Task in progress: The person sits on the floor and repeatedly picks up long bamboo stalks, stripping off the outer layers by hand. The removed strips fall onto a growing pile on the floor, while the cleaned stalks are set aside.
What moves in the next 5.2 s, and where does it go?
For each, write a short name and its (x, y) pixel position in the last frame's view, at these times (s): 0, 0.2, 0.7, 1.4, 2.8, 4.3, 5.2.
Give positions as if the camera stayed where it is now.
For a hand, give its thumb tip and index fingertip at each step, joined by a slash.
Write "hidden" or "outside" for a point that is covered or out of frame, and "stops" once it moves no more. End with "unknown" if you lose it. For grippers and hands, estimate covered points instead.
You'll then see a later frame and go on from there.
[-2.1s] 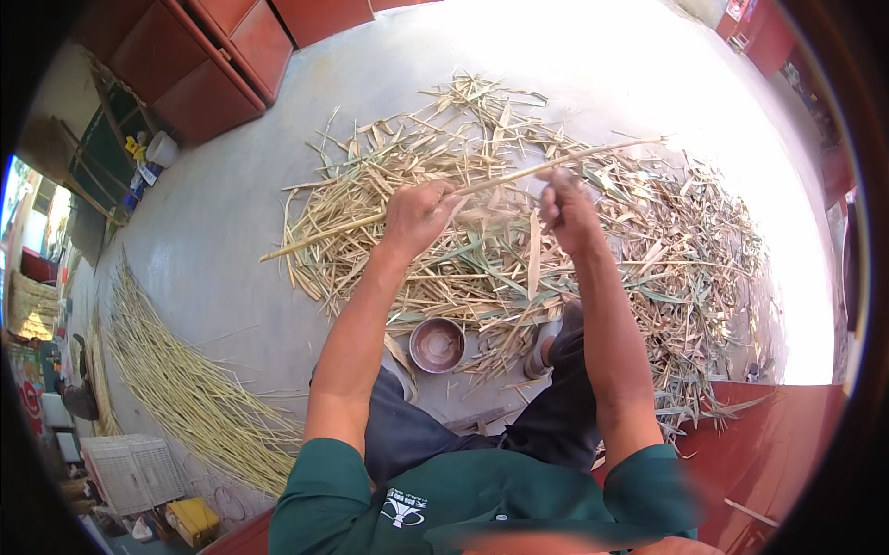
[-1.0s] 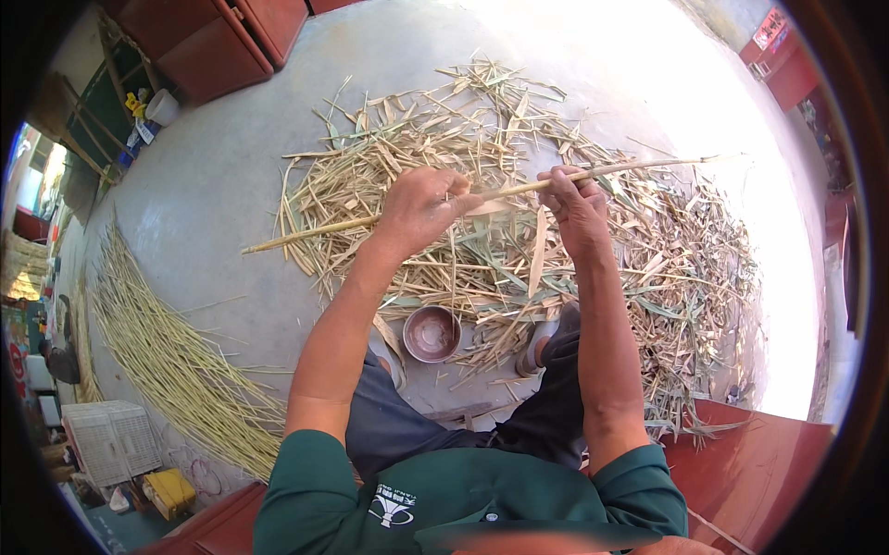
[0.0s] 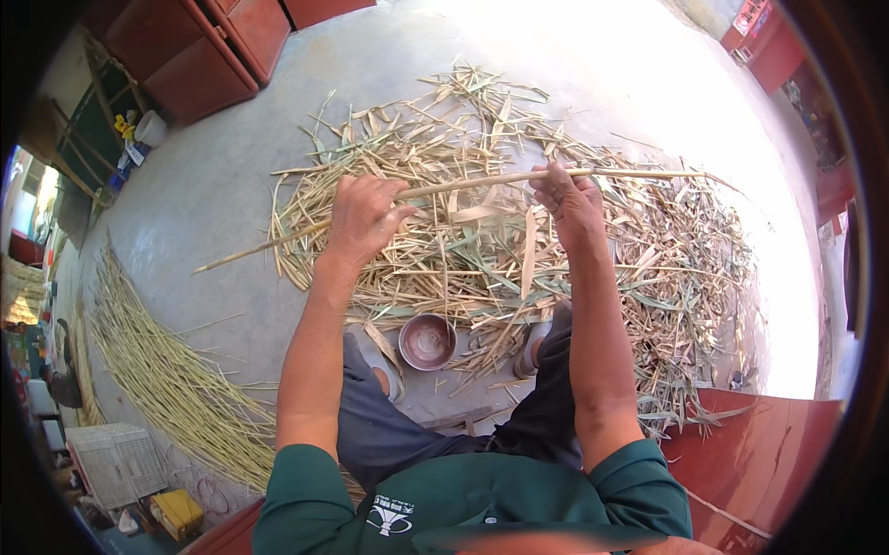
long bamboo stalk: (472, 182) (475, 187) (486, 193) (476, 198) (464, 185) (479, 206) (477, 211)
left hand: (412, 209)/(404, 196) (447, 206)/(439, 194) (440, 209)/(426, 207) (427, 218)/(424, 219) (437, 203)/(425, 177) (427, 229)/(422, 226) (344, 167)/(338, 171)
right hand: (556, 165)/(546, 166) (521, 172)/(514, 179) (501, 180)/(495, 181) (536, 172)/(524, 168) (519, 173)/(512, 172) (532, 182)/(524, 180) (539, 185)/(529, 183)

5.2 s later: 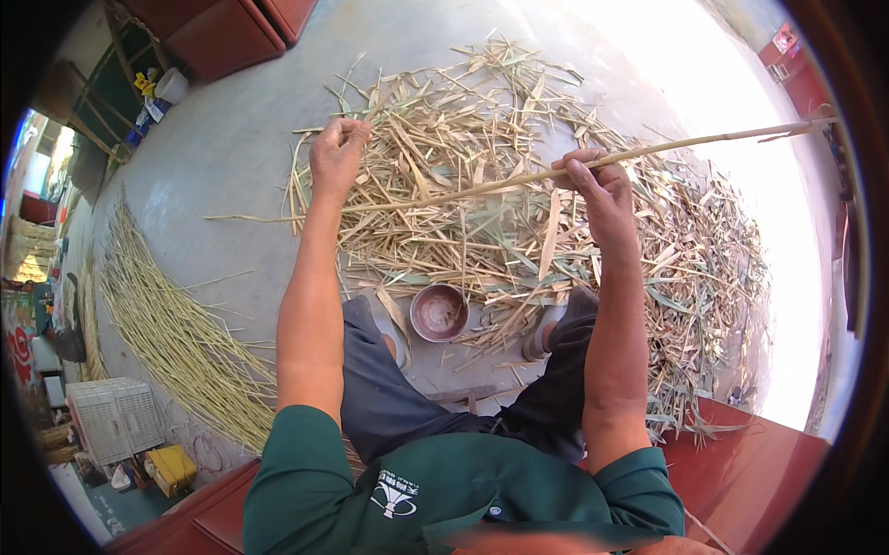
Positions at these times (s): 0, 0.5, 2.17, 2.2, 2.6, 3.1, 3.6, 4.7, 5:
long bamboo stalk: (507, 182) (496, 160) (493, 160) (493, 158) (497, 179) (506, 175) (498, 188) (476, 164) (484, 162)
left hand: (371, 125)/(364, 129) (443, 172)/(439, 168) (453, 173)/(444, 165) (446, 172)/(436, 166) (464, 195)/(460, 192) (471, 188)/(465, 186) (368, 125)/(368, 129) (402, 179)/(397, 177) (472, 178)/(468, 165)
right hand: (574, 162)/(564, 160) (560, 148)/(552, 148) (550, 151)/(539, 155) (559, 149)/(548, 153) (562, 154)/(540, 161) (551, 159)/(539, 160) (570, 163)/(562, 160) (583, 144)/(575, 148) (560, 147)/(548, 156)

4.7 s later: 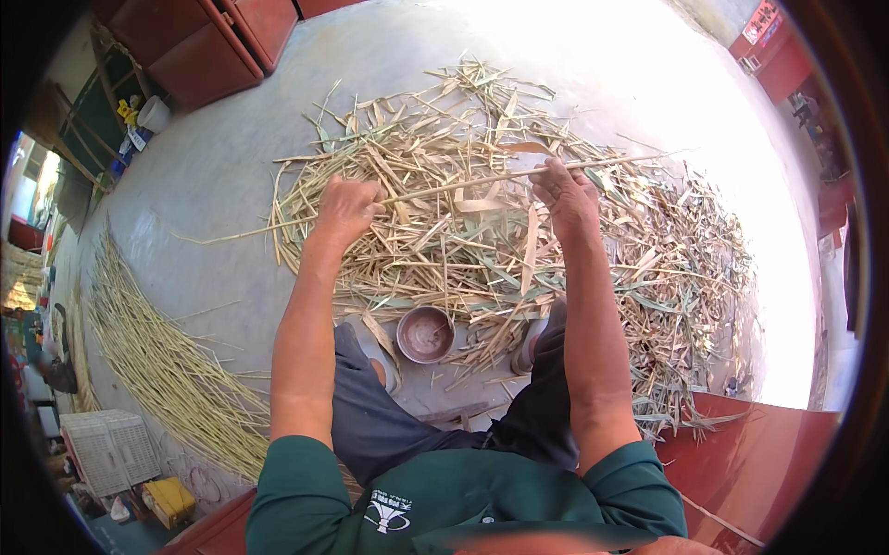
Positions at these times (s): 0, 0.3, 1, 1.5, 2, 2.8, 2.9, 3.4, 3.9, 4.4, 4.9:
long bamboo stalk: (451, 187) (458, 185) (435, 170) (428, 175) (421, 176) (431, 213) (431, 210) (435, 206) (425, 202) (410, 212) (409, 219)
left hand: (380, 206)/(375, 204) (447, 201)/(443, 189) (318, 110)/(306, 107) (395, 187)/(387, 176) (378, 156)/(364, 150) (446, 216)/(440, 211) (449, 216)/(444, 210) (444, 209)/(437, 205) (443, 201)/(432, 184) (438, 216)/(432, 206) (385, 163)/(366, 156)
right hand: (555, 160)/(546, 164) (531, 165)/(521, 174) (514, 176)/(508, 180) (517, 171)/(516, 174) (524, 169)/(522, 172) (509, 173)/(501, 177) (510, 172)/(503, 175) (507, 175)/(501, 177) (502, 175)/(496, 180) (505, 173)/(498, 179) (498, 176)/(491, 186)

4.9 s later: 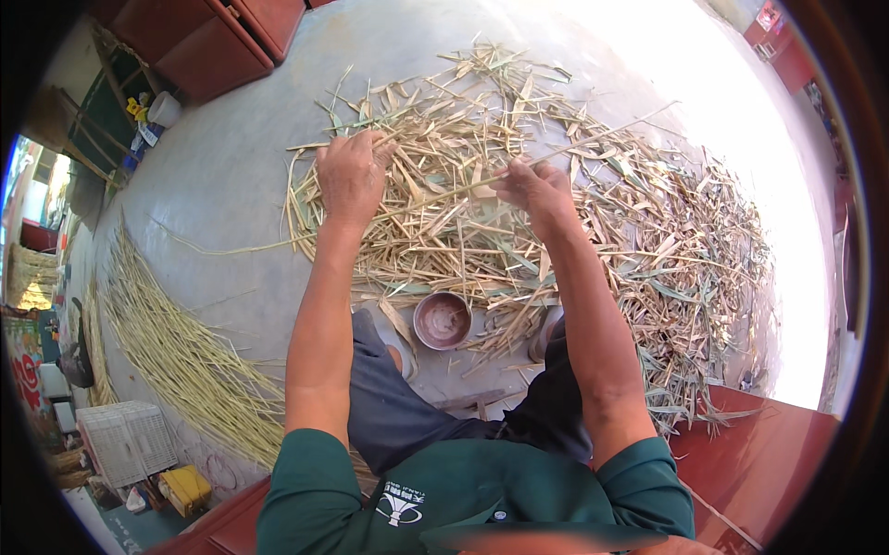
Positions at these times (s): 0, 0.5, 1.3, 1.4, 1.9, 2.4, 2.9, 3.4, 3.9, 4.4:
long bamboo stalk: (424, 204) (415, 217) (420, 209) (426, 228) (385, 215) (378, 216) (399, 250) (383, 235) stops
left hand: (398, 147)/(378, 140) (438, 213)/(430, 210) (458, 173)/(456, 177) (413, 152)/(413, 157) (456, 195)/(447, 188) (472, 188)/(468, 183) (426, 163)/(423, 163) (457, 201)/(451, 200) (452, 199)/(448, 200) (446, 199)/(444, 198)
right hand: (515, 160)/(507, 170) (545, 145)/(538, 157) (518, 162)/(511, 167) (526, 164)/(518, 167) (517, 156)/(511, 165) (512, 160)/(509, 170) (509, 161)/(504, 167) (504, 162)/(497, 164) (500, 156)/(501, 170) (500, 161)/(494, 176)

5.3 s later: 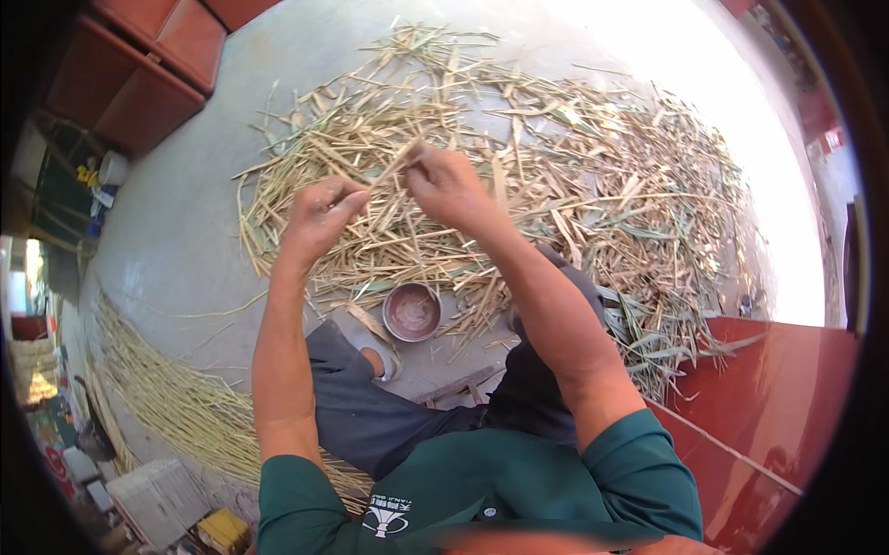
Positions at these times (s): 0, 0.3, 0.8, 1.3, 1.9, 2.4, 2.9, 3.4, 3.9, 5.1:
long bamboo stalk: (299, 264) (276, 288) (243, 314) (246, 327) (173, 291) (215, 379) hidden hidden hidden hidden
long bamboo stalk: hidden hidden hidden hidden hidden hidden hidden hidden (540, 104) (500, 136)
left hand: (363, 197)/(364, 201) (359, 207)/(357, 206) (362, 197)/(359, 195) (294, 204)/(280, 209) (176, 315)/(178, 313) (207, 399)/(208, 396) (270, 486)/(269, 482) (309, 425)/(306, 420) (245, 358)/(236, 350) (396, 187)/(386, 175)
right hand: (410, 173)/(407, 173) (396, 174)/(395, 163) (392, 157)/(380, 170) (369, 174)/(365, 184) (392, 182)/(390, 187) (281, 317)/(285, 322) (493, 264)/(491, 264) (451, 222)/(449, 227) (533, 88)/(526, 94) (568, 110)/(559, 116)

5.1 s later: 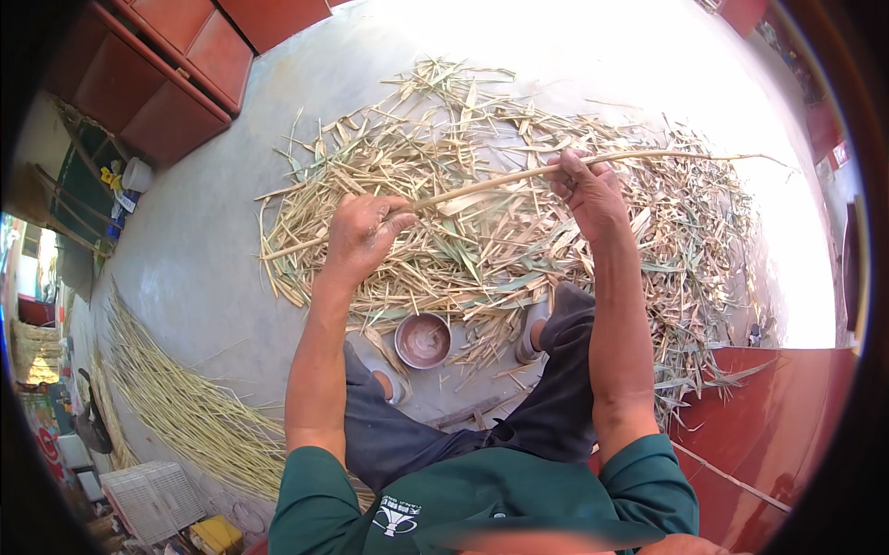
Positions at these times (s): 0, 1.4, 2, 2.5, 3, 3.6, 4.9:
long bamboo stalk: (507, 179) (427, 189) (429, 201) (434, 200) (431, 194) (416, 197) (410, 190)
left hand: (411, 223)/(403, 211) (368, 218)/(362, 202) (382, 226)/(369, 223) (390, 235)/(385, 233) (380, 230)/(375, 230) (289, 203)/(283, 211) (383, 214)/(372, 212)
right hand: (571, 153)/(562, 159) (487, 156)/(481, 170) (458, 176)/(453, 188) (485, 162)/(478, 164) (487, 161)/(482, 158) (478, 172)/(471, 164) (467, 158)/(456, 161)

